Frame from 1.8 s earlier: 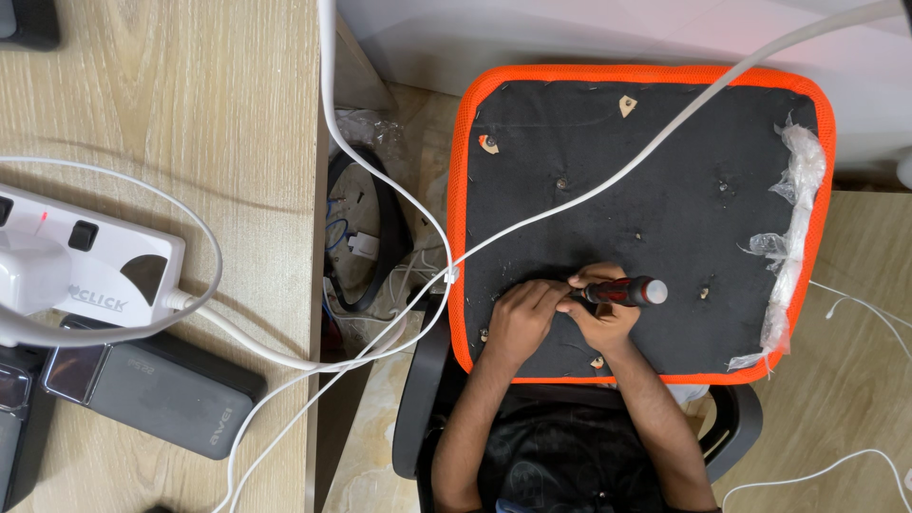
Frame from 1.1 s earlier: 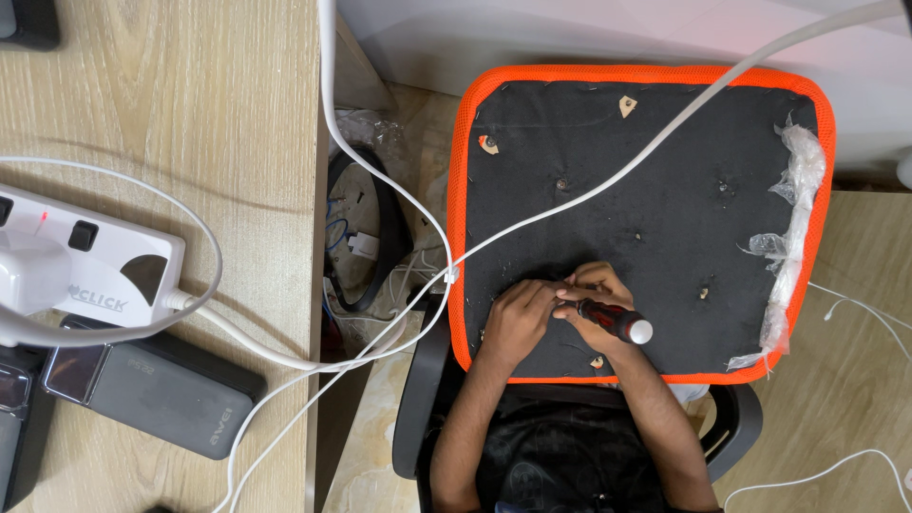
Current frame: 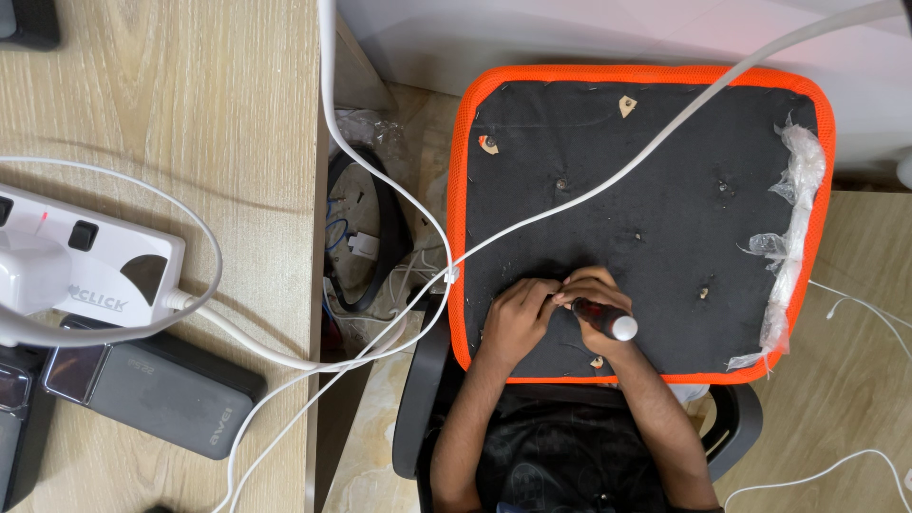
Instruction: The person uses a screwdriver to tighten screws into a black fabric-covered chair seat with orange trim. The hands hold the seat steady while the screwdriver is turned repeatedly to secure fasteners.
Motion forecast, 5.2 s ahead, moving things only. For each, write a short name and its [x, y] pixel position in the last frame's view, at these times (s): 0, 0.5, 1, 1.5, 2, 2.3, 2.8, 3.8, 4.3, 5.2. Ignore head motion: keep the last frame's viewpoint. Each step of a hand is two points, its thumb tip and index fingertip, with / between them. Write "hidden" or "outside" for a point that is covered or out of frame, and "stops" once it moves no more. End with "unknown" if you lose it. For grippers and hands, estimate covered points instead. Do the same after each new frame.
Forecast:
red and black screwdriver: [597, 315] [598, 324] [606, 321] [605, 299] [607, 304] [604, 311] [594, 304] [617, 308] [586, 326] [598, 326]

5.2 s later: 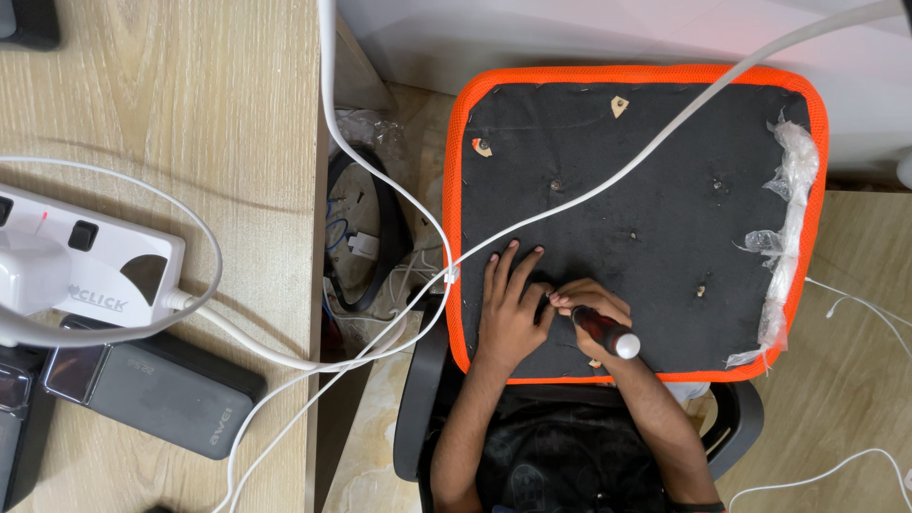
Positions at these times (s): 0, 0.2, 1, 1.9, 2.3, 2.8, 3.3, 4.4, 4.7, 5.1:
red and black screwdriver: [598, 326] [606, 304] [636, 287] [606, 324] [599, 320] [613, 288] [620, 314] [601, 330] [596, 312] [627, 304]
left hand: [554, 300]/[542, 296] [555, 298]/[543, 295] [555, 305]/[561, 274] [553, 300]/[557, 279] [554, 299]/[546, 295] [554, 299]/[542, 294] [558, 296]/[541, 297] [554, 303]/[552, 294] stops
right hand: [561, 302]/[561, 301] [563, 307]/[563, 297] [577, 298]/[573, 279] [569, 307]/[565, 305] [554, 308]/[565, 299] [557, 302]/[568, 288] [566, 308]/[565, 291] [559, 307]/[564, 305] [554, 311]/[560, 301] [569, 308]/[569, 296]

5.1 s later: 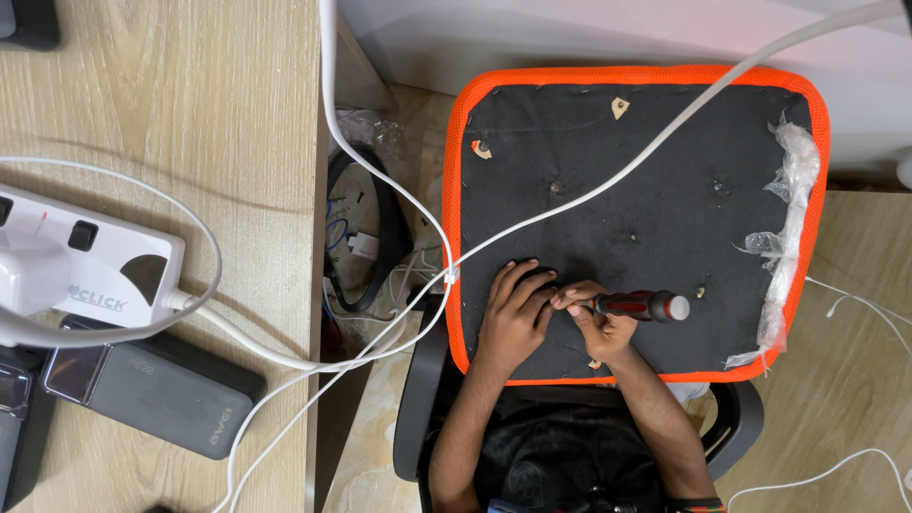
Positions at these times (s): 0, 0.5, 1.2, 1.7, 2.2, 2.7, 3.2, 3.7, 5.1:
red and black screwdriver: [627, 304] [627, 310] [583, 359] [608, 309] [598, 318] [616, 290] [735, 295] [789, 335] [808, 304]
black chair seat with orange trim: [631, 225] [631, 225] [632, 225] [634, 225] [633, 225] [630, 224] [630, 225] [625, 225] [611, 225]
left hand: [553, 300]/[552, 294] [554, 300]/[551, 296] [554, 299]/[551, 295] [556, 301]/[549, 296] [556, 299]/[552, 292] [557, 300]/[550, 296] [566, 313]/[560, 308] [609, 329]/[599, 337] [586, 315]/[573, 316]
right hand: [569, 308]/[569, 295] [571, 302]/[570, 299] [561, 318]/[564, 309] [562, 314]/[565, 300] [565, 306]/[564, 303] [571, 301]/[565, 293] [649, 273]/[654, 273] [716, 299]/[719, 305] [723, 290]/[733, 292]

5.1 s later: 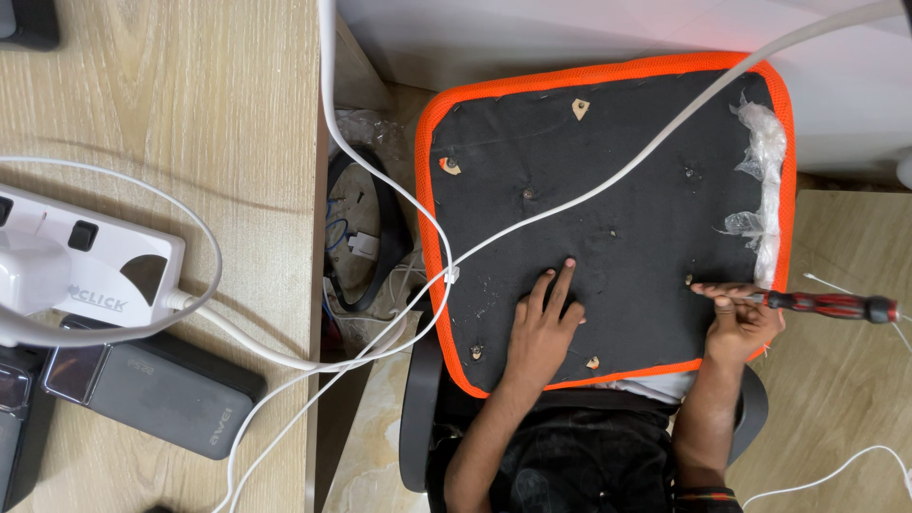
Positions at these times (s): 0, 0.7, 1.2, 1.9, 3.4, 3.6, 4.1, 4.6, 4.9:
red and black screwdriver: [805, 302] [826, 308] [824, 313] [820, 316] [823, 335] [820, 335] [815, 335] [806, 338] [800, 329]
left hand: [584, 313]/[570, 314] [686, 316]/[681, 305] [694, 291]/[695, 281] [708, 289]/[736, 269] [684, 301]/[683, 287] [685, 304]/[682, 290] [684, 309]/[683, 287] [680, 313]/[674, 297] [680, 313]/[677, 296]
right hand: [720, 288]/[731, 291] [747, 291]/[762, 292] [742, 291]/[756, 293] [739, 298]/[757, 300] [747, 301]/[760, 303] [743, 300]/[757, 304] [736, 302]/[751, 303] [726, 294]/[736, 300] [720, 290]/[732, 299]

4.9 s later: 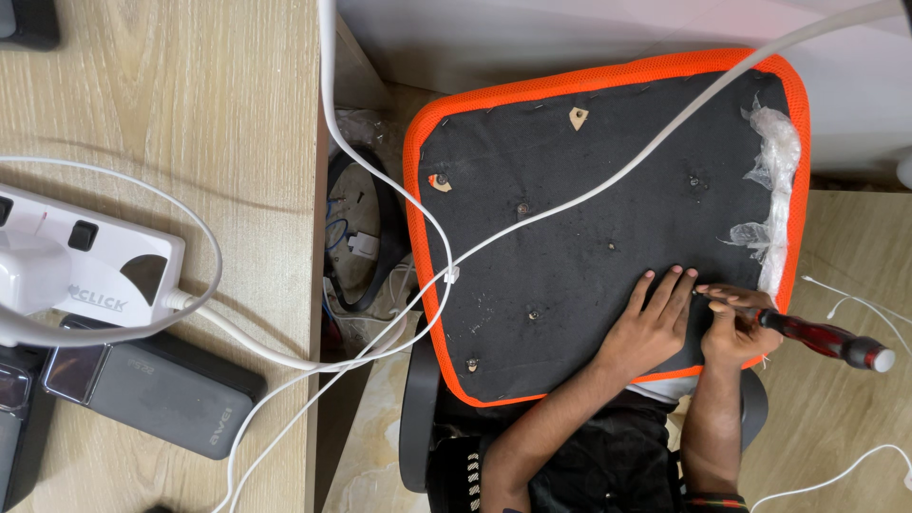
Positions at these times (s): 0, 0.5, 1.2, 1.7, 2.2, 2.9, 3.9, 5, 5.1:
red and black screwdriver: [801, 331] [791, 330] [787, 273] [712, 229] [730, 229] [828, 295] [818, 309] [813, 327] [812, 327]
left hand: [680, 313]/[677, 296] [680, 313]/[677, 296] [682, 313]/[684, 289] [686, 310]/[686, 286] [694, 302]/[686, 289] [707, 295]/[697, 281] [685, 297]/[683, 289] [695, 298]/[692, 287] [696, 298]/[692, 286]
right hand: [721, 291]/[732, 300] [722, 291]/[717, 297] [702, 293]/[728, 304] [700, 279]/[727, 273] [710, 285]/[735, 244] [751, 286]/[803, 277] [740, 296]/[791, 285] [733, 306]/[781, 292] [733, 308]/[773, 293]

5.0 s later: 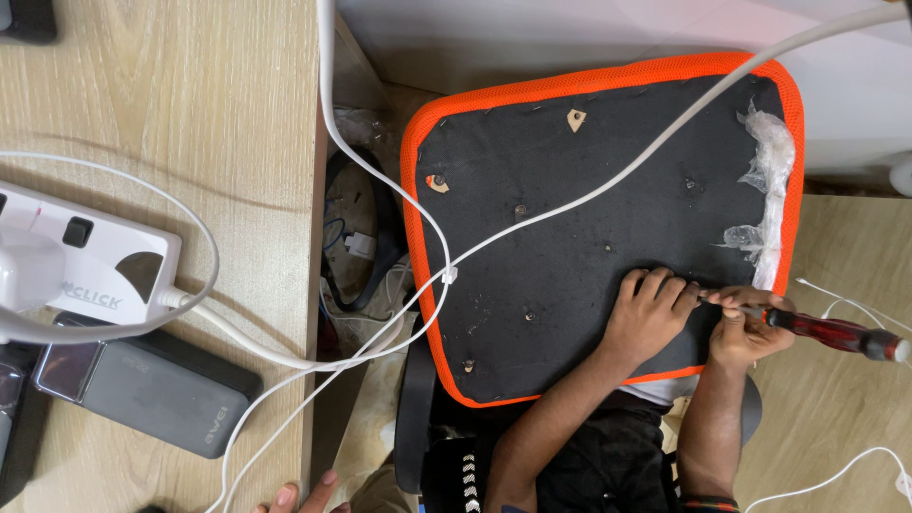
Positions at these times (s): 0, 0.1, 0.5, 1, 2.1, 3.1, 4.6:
red and black screwdriver: [809, 326] [809, 326] [799, 334] [780, 314] [780, 344] [798, 346] [795, 331]
right hand: [731, 306]/[777, 291] [731, 308]/[770, 292] [712, 305]/[731, 303] [725, 301]/[733, 296] [705, 311]/[735, 303] [743, 326]/[746, 288] [720, 304]/[721, 294]

